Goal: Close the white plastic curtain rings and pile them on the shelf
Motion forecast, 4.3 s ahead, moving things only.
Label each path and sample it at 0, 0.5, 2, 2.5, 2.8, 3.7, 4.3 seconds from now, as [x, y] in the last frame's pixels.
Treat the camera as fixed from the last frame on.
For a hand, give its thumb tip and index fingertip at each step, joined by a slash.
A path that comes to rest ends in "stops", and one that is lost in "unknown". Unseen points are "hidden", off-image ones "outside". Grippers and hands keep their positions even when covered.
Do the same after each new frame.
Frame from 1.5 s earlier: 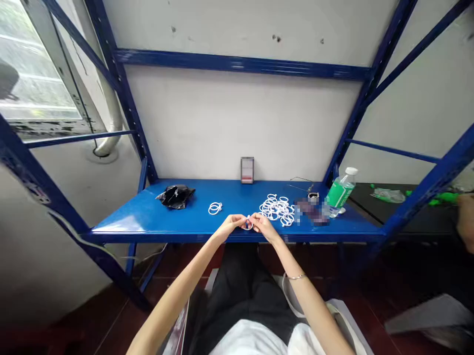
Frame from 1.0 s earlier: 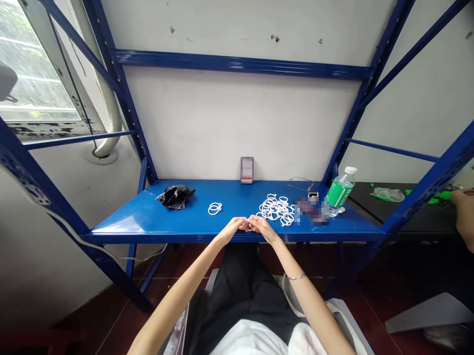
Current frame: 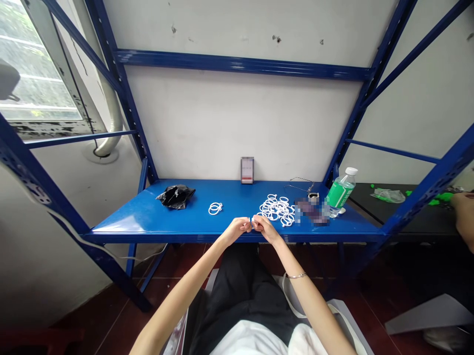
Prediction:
white plastic curtain ring: [250, 224] [219, 205] [219, 211] stops
white plastic curtain ring: hidden hidden [261, 215] [252, 216] [247, 225] [247, 222] [247, 220]
left hand: [250, 219]/[244, 228] [222, 205]/[223, 209] [253, 229]/[258, 221] [251, 224]/[252, 209] [249, 218]/[250, 218] [249, 216]/[246, 228] [248, 213]/[240, 227]
right hand: [254, 216]/[258, 227] [250, 217]/[246, 215] [268, 215]/[267, 218] [254, 216]/[251, 216] [247, 220]/[243, 222] [249, 219]/[251, 222] [247, 215]/[251, 222]

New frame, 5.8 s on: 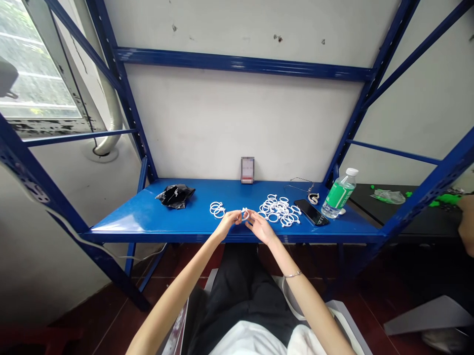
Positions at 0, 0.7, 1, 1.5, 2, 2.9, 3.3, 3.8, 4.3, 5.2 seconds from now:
white plastic curtain ring: [244, 215] [220, 208] [222, 209] [221, 210] [221, 210] [221, 210] hidden hidden hidden hidden
white plastic curtain ring: [272, 218] [262, 215] [261, 215] [251, 220] [250, 222] [249, 218] [238, 209] [221, 207] stops
left hand: [242, 209]/[239, 221] [221, 208]/[223, 211] [222, 209]/[223, 210] [251, 221]/[252, 218] [253, 222]/[249, 229] [248, 214]/[241, 225] [239, 207]/[239, 215] [223, 208]/[225, 212] [225, 208]/[227, 210] [248, 218]/[247, 220]
right hand: [252, 213]/[248, 211] [270, 215]/[261, 213] [266, 217]/[262, 219] [249, 221]/[249, 224] [249, 217]/[252, 225] [254, 209]/[259, 220] [252, 212]/[248, 209] [247, 216]/[243, 213] [264, 212]/[263, 214] [254, 220]/[250, 223]

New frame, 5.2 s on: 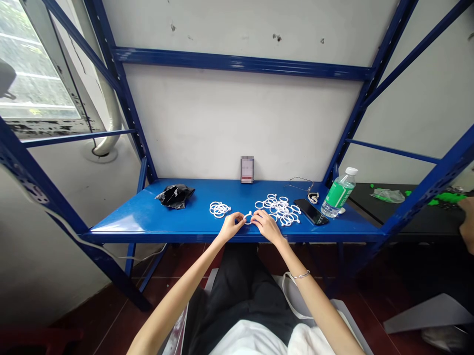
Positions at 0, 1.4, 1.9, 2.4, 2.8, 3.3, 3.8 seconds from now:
white plastic curtain ring: [247, 218] [248, 222] [249, 221] [230, 208] [221, 208] hidden hidden
white plastic curtain ring: [259, 205] [259, 205] [259, 205] [259, 205] [258, 206] [243, 216] [240, 217]
left hand: [248, 218]/[246, 220] [249, 214]/[248, 225] [246, 210]/[242, 224] [234, 206]/[233, 213] [221, 209]/[223, 210] [233, 210]/[232, 212] [238, 216]/[238, 218]
right hand: [253, 220]/[250, 223] [249, 214]/[253, 225] [254, 208]/[260, 221] [250, 213]/[244, 209] [247, 215]/[246, 209] [243, 220]/[240, 222] [243, 222]/[240, 224]

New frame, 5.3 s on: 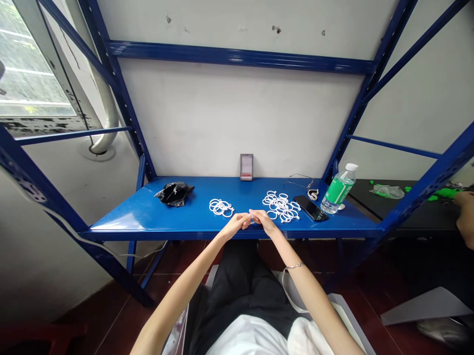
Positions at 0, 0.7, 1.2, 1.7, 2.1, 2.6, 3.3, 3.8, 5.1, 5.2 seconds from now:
white plastic curtain ring: [250, 217] [253, 216] [228, 203] [227, 206] hidden hidden hidden hidden hidden hidden
white plastic curtain ring: [271, 214] [271, 214] [269, 214] [268, 215] [255, 218] [256, 220] [256, 223] [261, 223] [222, 204] [222, 204]
left hand: [253, 213]/[246, 224] [253, 213]/[247, 224] [230, 206]/[231, 211] [235, 208]/[237, 210] [255, 218]/[254, 222] [256, 220]/[257, 220] [258, 219]/[254, 227] [261, 219]/[255, 234] [223, 205]/[224, 208] [225, 205]/[225, 207]
right hand: [250, 208]/[256, 220] [255, 207]/[261, 218] [259, 215]/[254, 213] [270, 217]/[268, 221] [262, 223]/[255, 226] [261, 218]/[261, 216] [258, 221]/[259, 227] [261, 217]/[268, 227] [291, 217]/[287, 218] [292, 218]/[287, 219]

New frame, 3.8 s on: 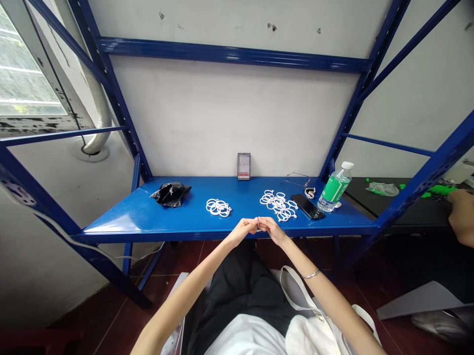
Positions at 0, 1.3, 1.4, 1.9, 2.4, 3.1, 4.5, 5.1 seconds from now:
white plastic curtain ring: [258, 223] [219, 204] [219, 204] hidden hidden hidden hidden hidden
white plastic curtain ring: hidden hidden hidden [281, 209] [251, 216] [255, 223] [257, 221] [211, 202]
left hand: [258, 218]/[252, 233] [220, 204]/[221, 208] [221, 204]/[222, 207] [229, 205]/[230, 204] [252, 221]/[255, 212] [257, 222]/[255, 232] [257, 219]/[249, 230] [218, 202]/[218, 204]
right hand: [258, 217]/[265, 227] [288, 216]/[284, 217] [289, 217]/[285, 218] [285, 210]/[283, 213] [255, 218]/[254, 219] [255, 218]/[257, 228] [261, 214]/[263, 225] [276, 211]/[271, 210]

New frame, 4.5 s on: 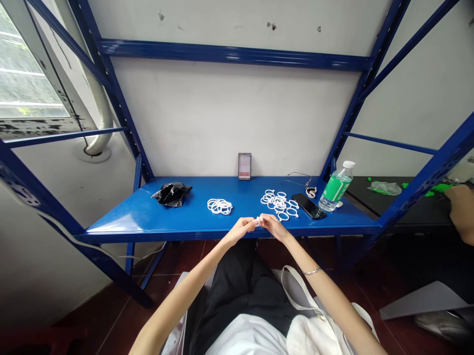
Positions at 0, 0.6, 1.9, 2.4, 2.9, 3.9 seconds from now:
white plastic curtain ring: [258, 221] [212, 202] [207, 212] stops
white plastic curtain ring: [282, 216] hidden [257, 221] [256, 222] [256, 223] [258, 218]
left hand: [258, 219]/[250, 230] [218, 202]/[219, 204] [258, 221]/[259, 221] [257, 221]/[254, 228] [257, 220]/[259, 231] [258, 215]/[248, 226]
right hand: [262, 214]/[264, 224] [277, 211]/[272, 209] [259, 218]/[258, 221] [257, 219]/[256, 226] [257, 222]/[256, 226] [259, 218]/[259, 221]

